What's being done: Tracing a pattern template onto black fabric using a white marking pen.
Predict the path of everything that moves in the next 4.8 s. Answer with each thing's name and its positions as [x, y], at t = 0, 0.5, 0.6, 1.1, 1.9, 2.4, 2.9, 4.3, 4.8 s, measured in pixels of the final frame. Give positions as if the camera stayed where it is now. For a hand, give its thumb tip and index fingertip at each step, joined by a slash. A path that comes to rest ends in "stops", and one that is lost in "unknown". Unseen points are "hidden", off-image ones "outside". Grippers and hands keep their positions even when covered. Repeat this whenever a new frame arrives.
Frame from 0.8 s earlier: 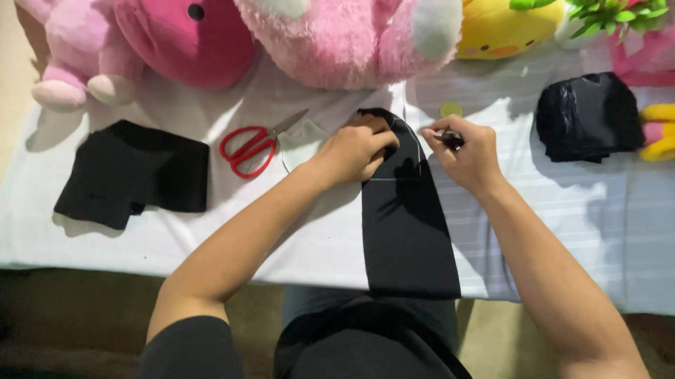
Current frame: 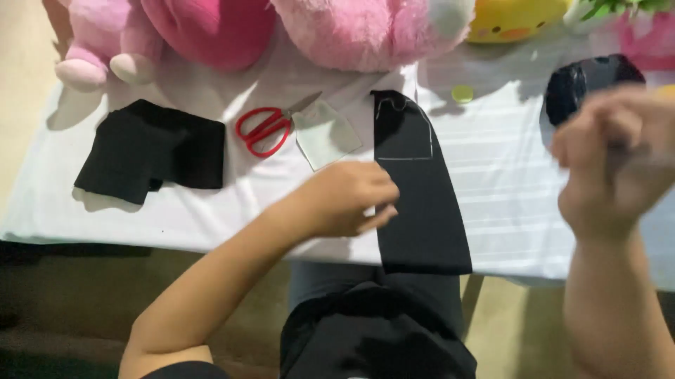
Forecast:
marking pen with dark barrel: [622, 147] [498, 101] [477, 100] [476, 119] [460, 123] [458, 128] [454, 130] [460, 121] [449, 130]
long black fabric strip with white outline: [419, 193] [419, 193] [419, 193] [419, 193] [419, 193] [418, 191] [416, 189] [421, 183] [419, 173]
left hand: [387, 202]/[379, 197] [402, 140]/[393, 139] [407, 143]/[403, 140] [406, 142]/[404, 140] [406, 141]/[406, 138] [400, 117]/[405, 99] [393, 106]/[397, 93] [449, 157]/[448, 154] [408, 104]/[407, 96]
right hand: [543, 120]/[545, 132] [471, 96]/[479, 96] [458, 97]/[467, 98] [457, 108]/[462, 110] [443, 119]/[446, 118] [443, 121]/[445, 120] [438, 126]/[439, 123] [446, 116]/[452, 118] [430, 131]/[435, 115]

